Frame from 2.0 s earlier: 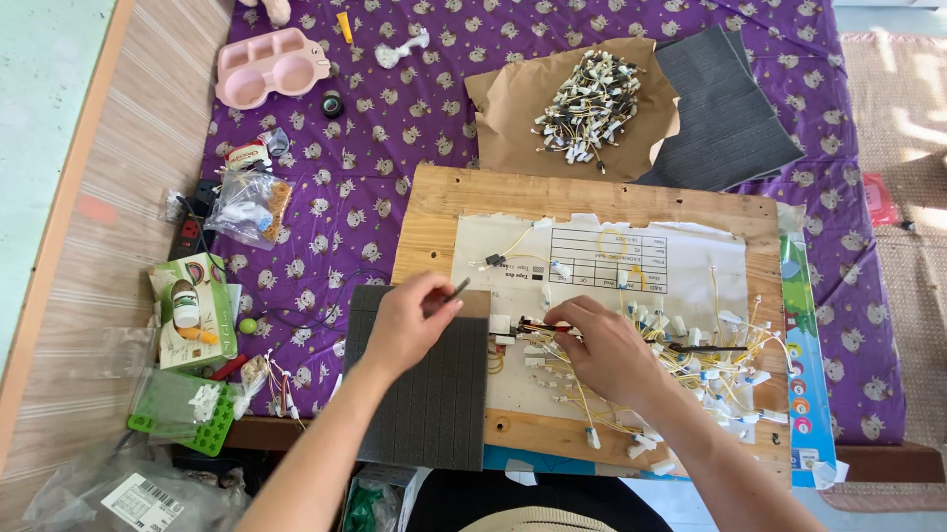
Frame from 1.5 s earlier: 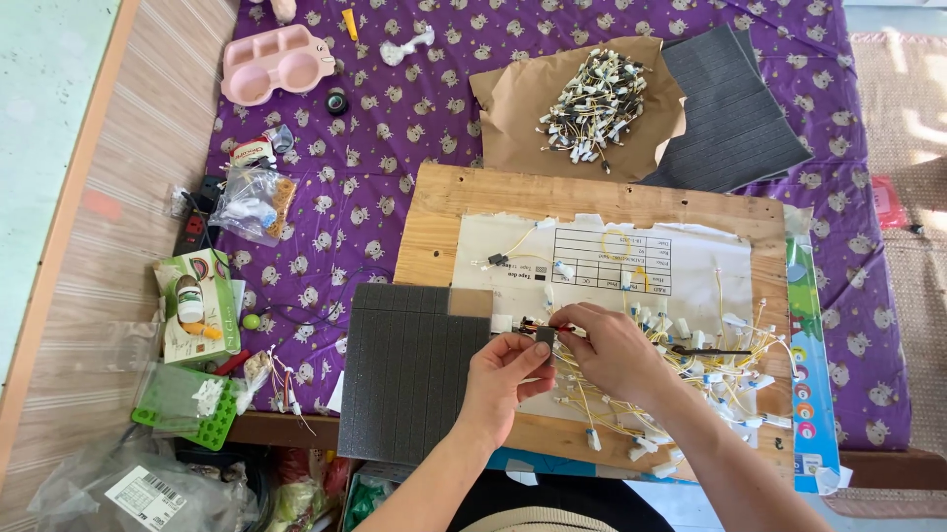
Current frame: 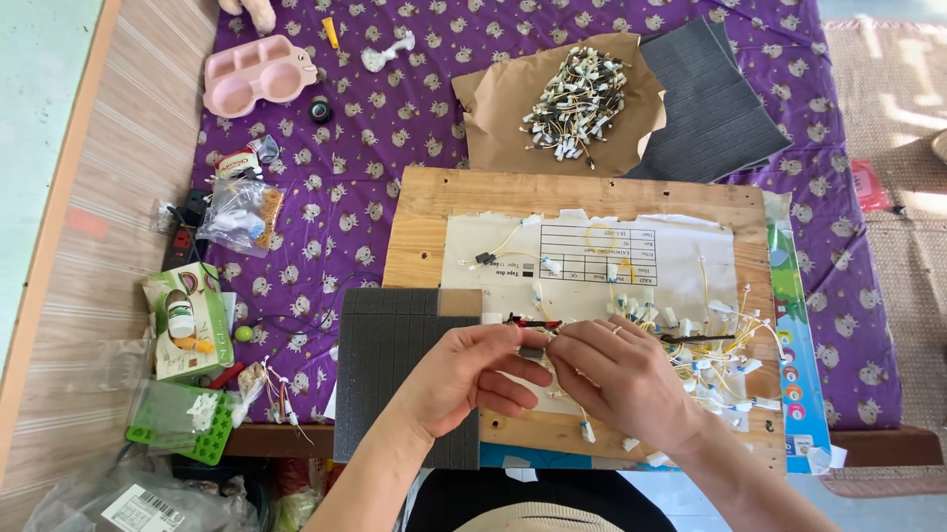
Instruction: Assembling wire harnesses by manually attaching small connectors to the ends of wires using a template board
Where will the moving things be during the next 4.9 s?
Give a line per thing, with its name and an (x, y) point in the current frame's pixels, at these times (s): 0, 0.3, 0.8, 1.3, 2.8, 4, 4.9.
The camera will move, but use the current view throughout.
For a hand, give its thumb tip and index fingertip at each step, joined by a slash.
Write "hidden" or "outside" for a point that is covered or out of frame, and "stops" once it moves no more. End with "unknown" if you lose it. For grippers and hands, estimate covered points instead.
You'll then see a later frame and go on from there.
yellow wire with white connectors: (550, 341) (554, 341) (550, 349) (504, 242) (475, 221) stops
small gray foam strip: (531, 350) (537, 341) (533, 347) hidden (446, 220) stops
small gray foam strip: hidden hidden hidden hidden (422, 310) (531, 335) (532, 332)
left hand: (517, 329)/(550, 344) (540, 339)/(532, 315) (534, 365)/(530, 294) (491, 251)/(487, 236) (417, 321)/(408, 313) (536, 347)/(525, 353) (533, 326)/(529, 354)
right hand: (555, 353)/(551, 349) (563, 351)/(555, 346) (558, 356)/(559, 371) (572, 360)/(571, 360) (551, 335)/(540, 325) stops

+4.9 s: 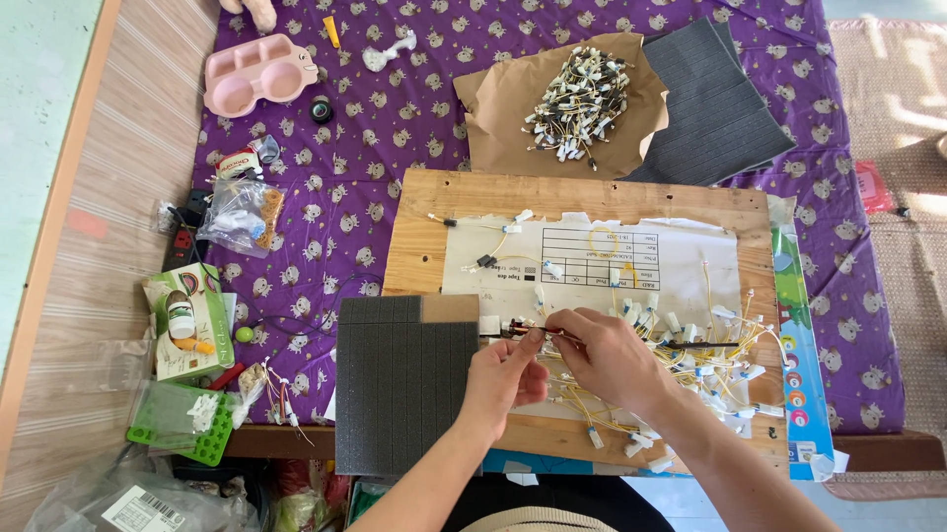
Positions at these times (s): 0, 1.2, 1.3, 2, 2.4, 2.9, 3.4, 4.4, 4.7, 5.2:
yellow wire with white connectors: (553, 332) (547, 349) (545, 352) (528, 352) (492, 244) (490, 232) stops
yellow wire with white connectors: hidden hidden hidden hidden hidden (527, 322) (537, 328) (550, 327) stops
small gray foam strip: (536, 337) (528, 340) (526, 342) (505, 336) (470, 244) (467, 234) stops
small gray foam strip: hidden hidden hidden hidden hidden hidden (464, 346) (535, 338) stops
left hand: (536, 330)/(533, 358) (489, 317)/(519, 295) (503, 326)/(516, 296) (513, 334)/(512, 316) (465, 243)/(464, 229) (468, 353)/(470, 331) (465, 355)/(447, 346) (534, 345)/(527, 351) (540, 347)/(528, 359) (534, 329)/(525, 350)
right hand: (562, 337)/(548, 327) (552, 352)/(544, 348) (551, 353)/(542, 356) (538, 365)/(508, 369) (576, 343)/(568, 309) (531, 325)/(521, 324) (547, 335)/(540, 338) (556, 331)/(543, 325) stops

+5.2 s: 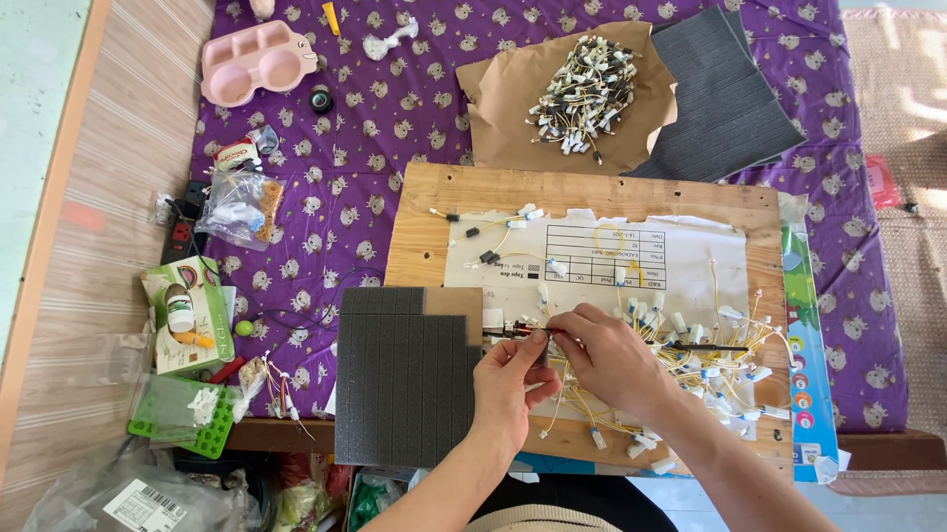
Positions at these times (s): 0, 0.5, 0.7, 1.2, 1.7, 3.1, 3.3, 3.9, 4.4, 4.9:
yellow wire with white connectors: (555, 331) (559, 339) (566, 354) (564, 363) (549, 357) (501, 240) stops
yellow wire with white connectors: hidden hidden hidden hidden hidden (541, 332) (542, 331) (560, 326) stops
small gray foam strip: (540, 343) (541, 328) (544, 345) (545, 358) hidden (474, 247) stops
small gray foam strip: hidden hidden hidden hidden hidden (480, 364) (505, 352) (534, 351) (539, 341) (535, 335)
left hand: (540, 331)/(530, 352) (494, 316)/(560, 352) (520, 317)/(558, 347) (502, 325)/(536, 319) (552, 355)/(546, 344) (481, 377)/(470, 366) (504, 369)/(493, 361) (535, 362)/(532, 360) (537, 349)/(536, 348) (538, 339)/(533, 375)
right hand: (561, 336)/(548, 328) (568, 338)/(560, 334) (573, 359)/(563, 354) (577, 372)/(568, 370) (559, 357)/(557, 371) (549, 331)/(538, 332) (552, 332)/(540, 333) (558, 331)/(538, 316) (556, 334)/(538, 322) (562, 334)/(554, 334)

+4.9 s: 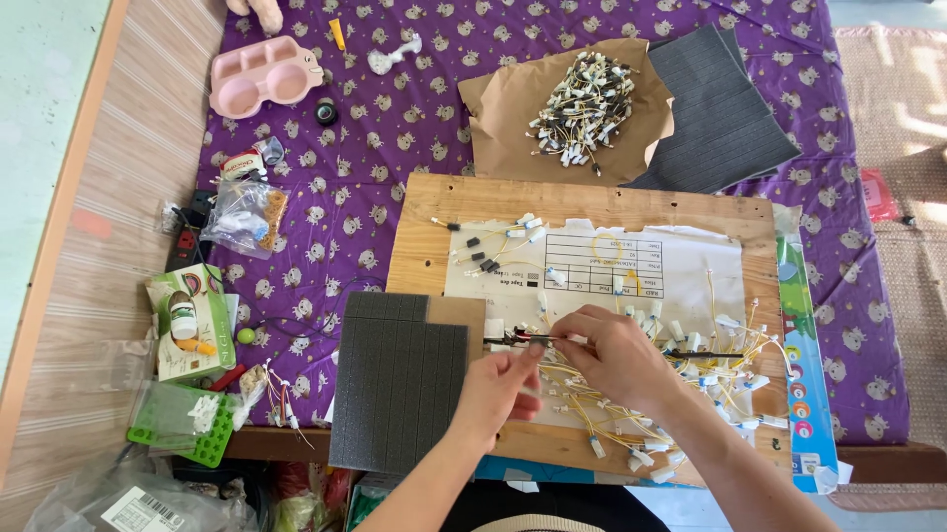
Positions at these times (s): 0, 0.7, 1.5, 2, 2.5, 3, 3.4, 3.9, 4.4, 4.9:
yellow wire with white connectors: (562, 338) (560, 364) (555, 388) (483, 235) stops
yellow wire with white connectors: hidden hidden hidden hidden (553, 347) (534, 336) (549, 338) (553, 340) (556, 338) (568, 356)
small gray foam strip: (536, 341) (542, 361) (489, 283) (466, 249) (458, 248) stops
small gray foam strip: hidden hidden hidden hidden (411, 314) (404, 319) (515, 357) (535, 351) (539, 345) (551, 365)
left hand: (539, 345)/(534, 381) (556, 371)/(546, 334) (559, 396)/(556, 350) (474, 264)/(470, 247) (407, 329)/(425, 300) (410, 334)/(398, 318) (516, 379)/(508, 372) (538, 359)/(526, 366) (543, 362)/(559, 405) (561, 383)/(560, 339)
right hand: (562, 340)/(554, 341) (566, 367)/(562, 370) (565, 394)/(554, 401) (572, 383)/(565, 363) (560, 356)/(549, 339) (535, 343)/(535, 349) (553, 345)/(540, 328) (559, 344)/(542, 331) (566, 338)/(555, 335) (580, 358)/(571, 363)

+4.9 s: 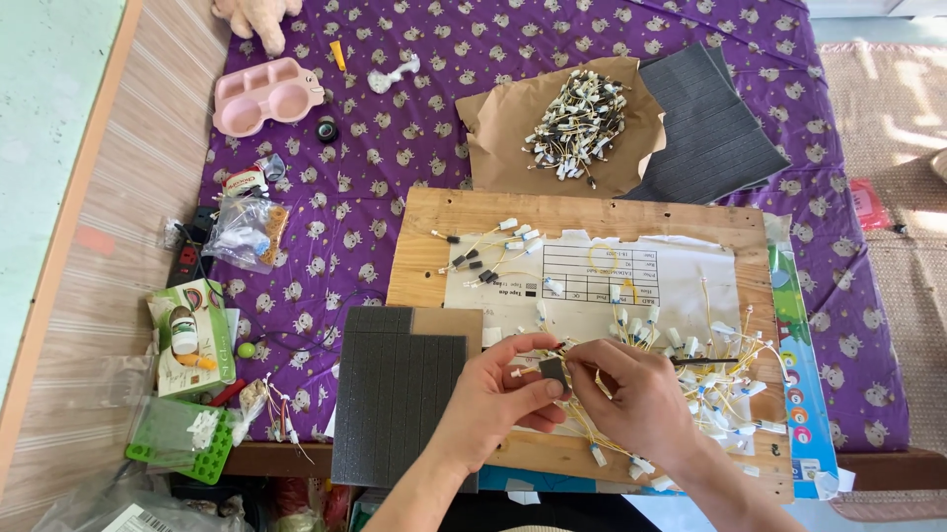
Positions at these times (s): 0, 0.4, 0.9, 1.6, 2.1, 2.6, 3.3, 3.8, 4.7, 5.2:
yellow wire with white connectors: (568, 362) (567, 371) (562, 380) (475, 259) stops
yellow wire with white connectors: hidden hidden hidden hidden (561, 368) (555, 344) (561, 345) (559, 342) (556, 376) (546, 381)
small gray foam strip: (552, 371) (550, 363) (496, 312) (444, 262) stops
small gray foam strip: hidden hidden hidden hidden (453, 368) (518, 368) (538, 354) (539, 353) (538, 368) (492, 304)
left hand: (562, 388)/(560, 346) (508, 343)/(536, 330) (565, 385)/(559, 379) (458, 370)/(475, 335) (456, 375)/(444, 359) (516, 385)/(507, 382) (536, 353)/(526, 367) (499, 335)/(557, 356) (517, 374)/(517, 320) (550, 386)/(529, 365)
right hand: (580, 364)/(571, 369) (575, 372)/(568, 371) (565, 388)/(564, 404) (557, 395)/(558, 398) (559, 380)/(557, 375) (552, 353)/(544, 330) (559, 349)/(546, 339) (559, 341)/(552, 340) (560, 380)/(558, 391) (543, 386)/(554, 408)

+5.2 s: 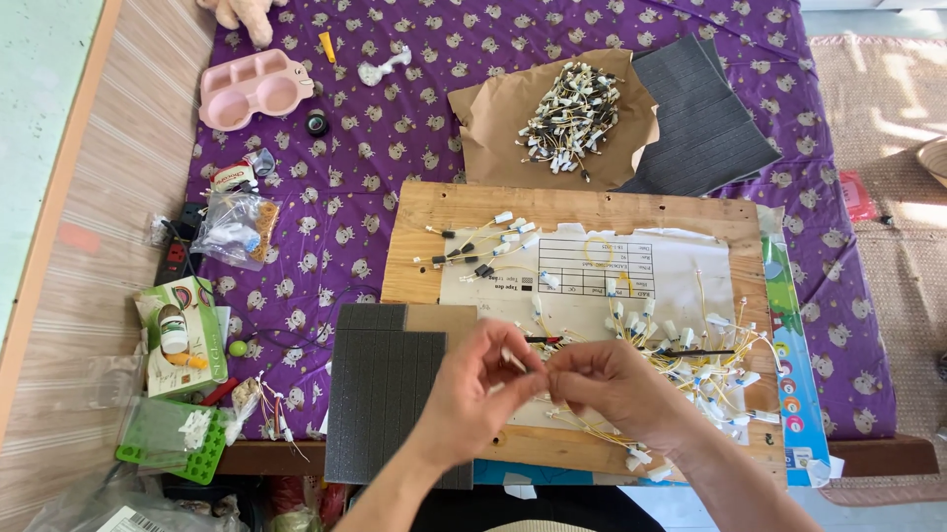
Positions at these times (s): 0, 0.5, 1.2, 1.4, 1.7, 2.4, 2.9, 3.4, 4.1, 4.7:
yellow wire with white connectors: (545, 377) (472, 229) stops
yellow wire with white connectors: hidden hidden (590, 353) (539, 342) (542, 339) (548, 344) (550, 344) (549, 346) (561, 367) (555, 378)
small gray foam strip: (489, 298) (454, 250) stops
small gray foam strip: hidden hidden hidden (442, 361) (486, 380) (532, 353) (533, 354) (531, 354) (547, 381) (537, 374)
left hand: (550, 382)/(529, 361) (445, 295)/(450, 266) (443, 400)/(447, 377) (442, 402)/(436, 386) (483, 395)/(479, 391) (531, 360)/(532, 360) (532, 361)/(533, 360) (533, 342)/(529, 359) (542, 378)/(553, 360) (509, 359)/(519, 319)
right hand: (543, 382)/(553, 404) (640, 387)/(649, 375) (587, 359)/(580, 343) (532, 347)/(529, 339) (545, 350)/(538, 338) (550, 352)/(538, 333) (551, 350)/(538, 334) (554, 354)/(537, 331) (571, 368)/(564, 367) (560, 383)/(555, 383)

